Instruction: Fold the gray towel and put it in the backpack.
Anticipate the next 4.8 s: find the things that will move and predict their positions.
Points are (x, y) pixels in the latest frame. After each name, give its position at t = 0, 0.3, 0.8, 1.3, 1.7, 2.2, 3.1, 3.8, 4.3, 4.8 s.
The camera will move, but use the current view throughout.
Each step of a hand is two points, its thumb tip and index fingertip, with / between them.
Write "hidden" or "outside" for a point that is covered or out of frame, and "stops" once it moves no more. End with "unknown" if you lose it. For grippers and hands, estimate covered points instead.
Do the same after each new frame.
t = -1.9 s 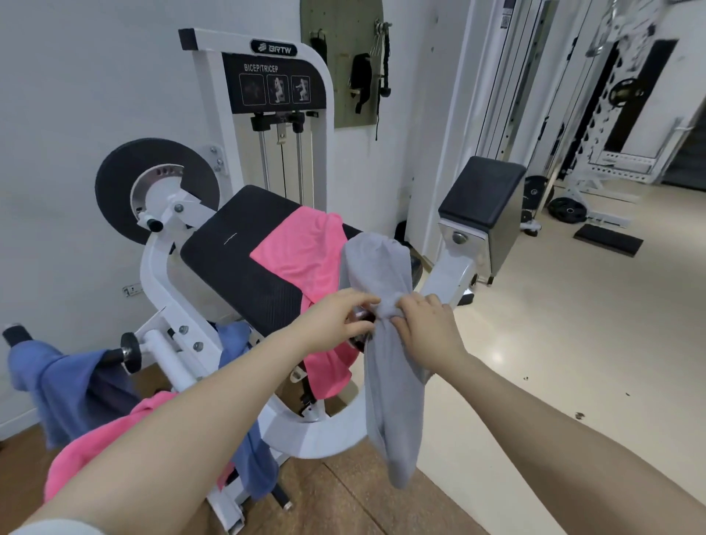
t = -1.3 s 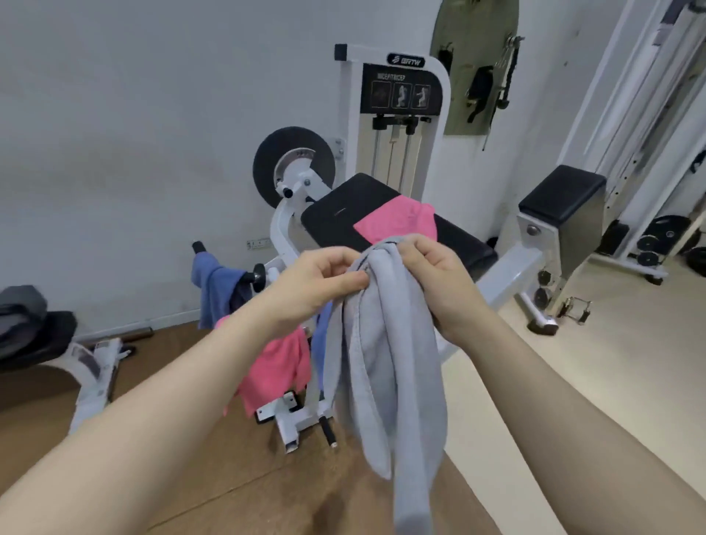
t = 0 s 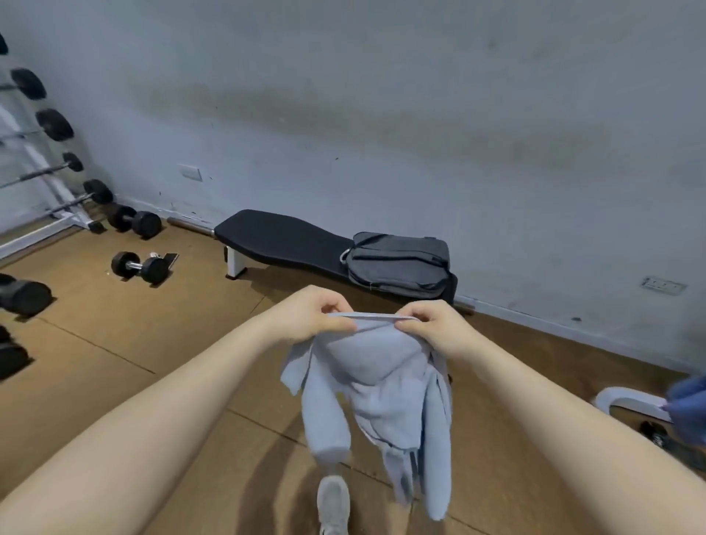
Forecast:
gray towel: (377, 392) (321, 245) (277, 200) (251, 191) (263, 210) (269, 230) (284, 231) (261, 228) (252, 224) (239, 203)
left hand: (358, 324)/(355, 326) (293, 212)/(298, 217) (257, 171)/(259, 178) (235, 167)/(227, 169) (245, 185)/(242, 188) (264, 218)/(265, 217) (293, 237)/(293, 228) (225, 220)/(228, 219) (233, 218)/(228, 220) (215, 196)/(212, 196)
right hand: (393, 322)/(392, 328) (348, 213)/(348, 221) (319, 196)/(314, 195) (294, 197)/(292, 200) (293, 209)/(292, 214) (308, 235)/(310, 237) (343, 227)/(344, 228) (255, 207)/(254, 212) (257, 215)/(255, 214) (251, 189)/(248, 186)

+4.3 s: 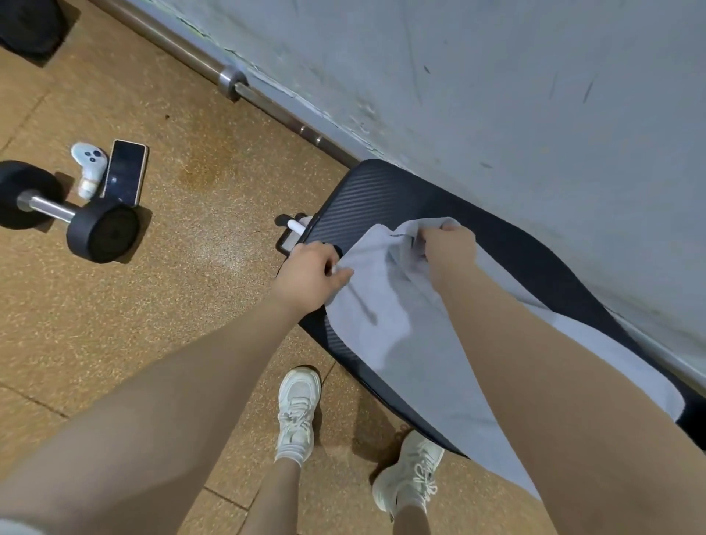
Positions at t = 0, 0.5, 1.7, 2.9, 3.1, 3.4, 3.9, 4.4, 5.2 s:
gray towel: (430, 336) (422, 318) (525, 388) (604, 471) (629, 515) outside (510, 398) (511, 361) (511, 364)
left hand: (350, 266)/(332, 272) (295, 215)/(279, 217) (564, 377)/(541, 368) (571, 343)/(545, 341) (568, 403)/(596, 437) (585, 511)/(592, 527) (483, 260)/(481, 259) (468, 303)/(467, 291) (398, 386)/(420, 370)
right hand: (425, 234)/(424, 240) (456, 164)/(456, 161) (626, 393)/(613, 385) outside outside outside (646, 380)/(634, 367) (614, 400)/(610, 386) (524, 464)/(518, 461)

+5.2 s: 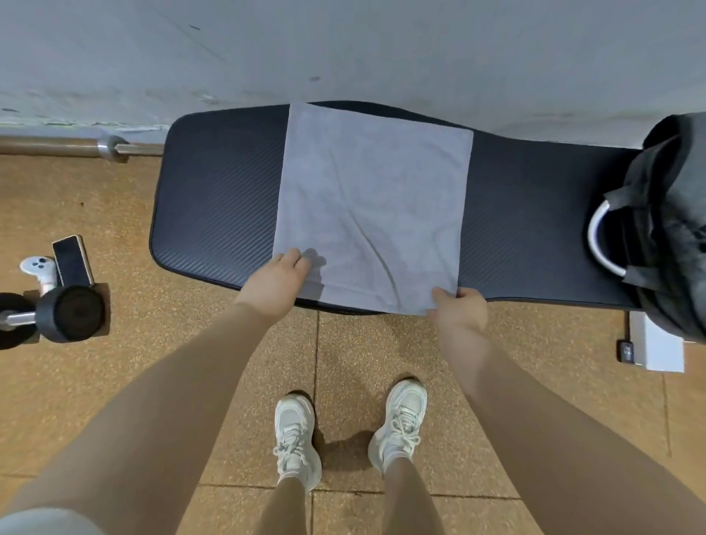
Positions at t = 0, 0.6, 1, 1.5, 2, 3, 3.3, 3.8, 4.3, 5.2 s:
gray towel: (372, 210) (357, 214) (353, 218) (369, 211) (368, 196) (364, 199) (366, 199) (368, 201) (369, 205) (382, 200)
left hand: (278, 277)/(301, 259) (246, 284)/(242, 281) (253, 285)/(254, 284) (232, 255)/(223, 258) (273, 145)/(269, 166) (343, 224)/(319, 160) (367, 204)/(343, 150) (427, 245)/(424, 179) (344, 210)/(334, 169) (368, 211)/(354, 177)
right hand: (437, 289)/(437, 292) (419, 297)/(420, 306) (425, 303)/(431, 308) (486, 263)/(489, 261) (470, 180)/(468, 202) (398, 206)/(420, 177) (456, 205)/(481, 192) (434, 212)/(442, 202) (396, 204)/(402, 171) (385, 208)/(383, 187)

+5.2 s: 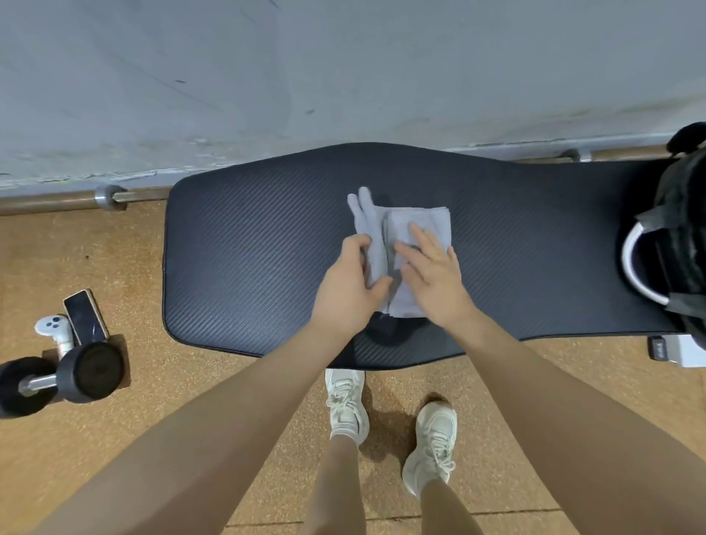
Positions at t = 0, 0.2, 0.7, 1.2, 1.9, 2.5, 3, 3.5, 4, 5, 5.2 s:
gray towel: (399, 254) (417, 249) (418, 251) (422, 258) (434, 226) (434, 226) hidden hidden hidden (429, 248) (414, 251)
gray backpack: (682, 237) (682, 237) (682, 237) (682, 237) (682, 237) (703, 239) (704, 248) (692, 262) outside outside outside
left hand: (388, 273)/(369, 237) (438, 278)/(430, 239) (437, 295)/(429, 250) (440, 306)/(430, 211) outside outside outside outside outside (465, 270)/(448, 233) (463, 274)/(414, 237)
right hand: (404, 262)/(398, 236) (457, 270)/(446, 253) (436, 292)/(444, 239) (457, 290)/(469, 247) outside outside outside outside outside (614, 276)/(599, 232) (525, 282)/(517, 248)

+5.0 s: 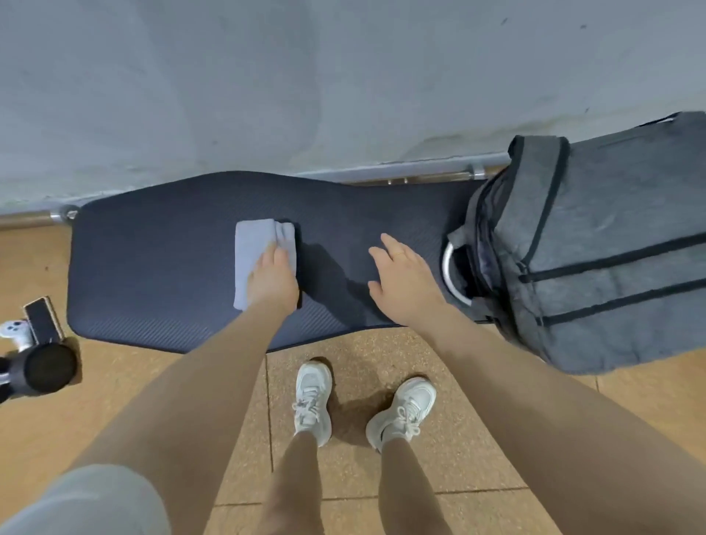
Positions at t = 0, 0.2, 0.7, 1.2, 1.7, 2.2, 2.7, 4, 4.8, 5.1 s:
gray towel: (263, 256) (264, 259) (321, 268) (432, 232) (437, 261) (523, 253) (520, 246) (609, 224) (596, 213) (566, 206)
gray backpack: (596, 243) (596, 243) (596, 243) (596, 243) (625, 245) (611, 245) (616, 250) (628, 246) (639, 242) (635, 245)
left hand: (286, 273)/(279, 244) (301, 276)/(263, 247) (323, 256)/(339, 247) (385, 209)/(398, 221) (442, 247)/(430, 224) (532, 240)/(520, 212) (532, 234)/(523, 208) (566, 248)/(622, 207) (590, 194)/(570, 173) (549, 204)/(549, 186)
right hand: (370, 275)/(371, 241) (332, 282)/(336, 255) (346, 277)/(334, 219) (442, 237)/(430, 229) (508, 300)/(507, 259) (666, 248)/(659, 233) (572, 252)/(610, 205) (703, 227)/outside (684, 230)/(700, 222) (577, 274)/(604, 247)

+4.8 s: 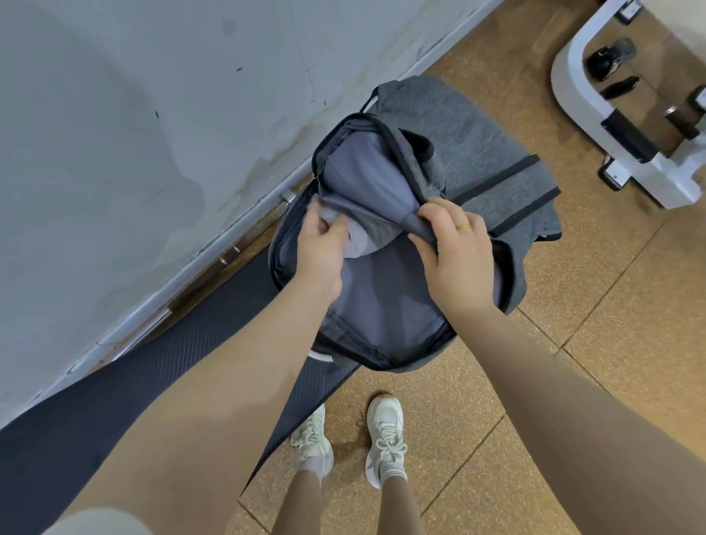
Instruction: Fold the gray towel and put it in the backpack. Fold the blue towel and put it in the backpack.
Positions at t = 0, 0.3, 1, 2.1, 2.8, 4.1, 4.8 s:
gray towel: (360, 235) (329, 252) hidden hidden hidden (335, 256) (335, 256)
left hand: (343, 225)/(321, 208) (316, 260)/(310, 235) outside outside outside unknown
right hand: (413, 231)/(420, 213) (382, 298)/(384, 261) outside outside outside unknown

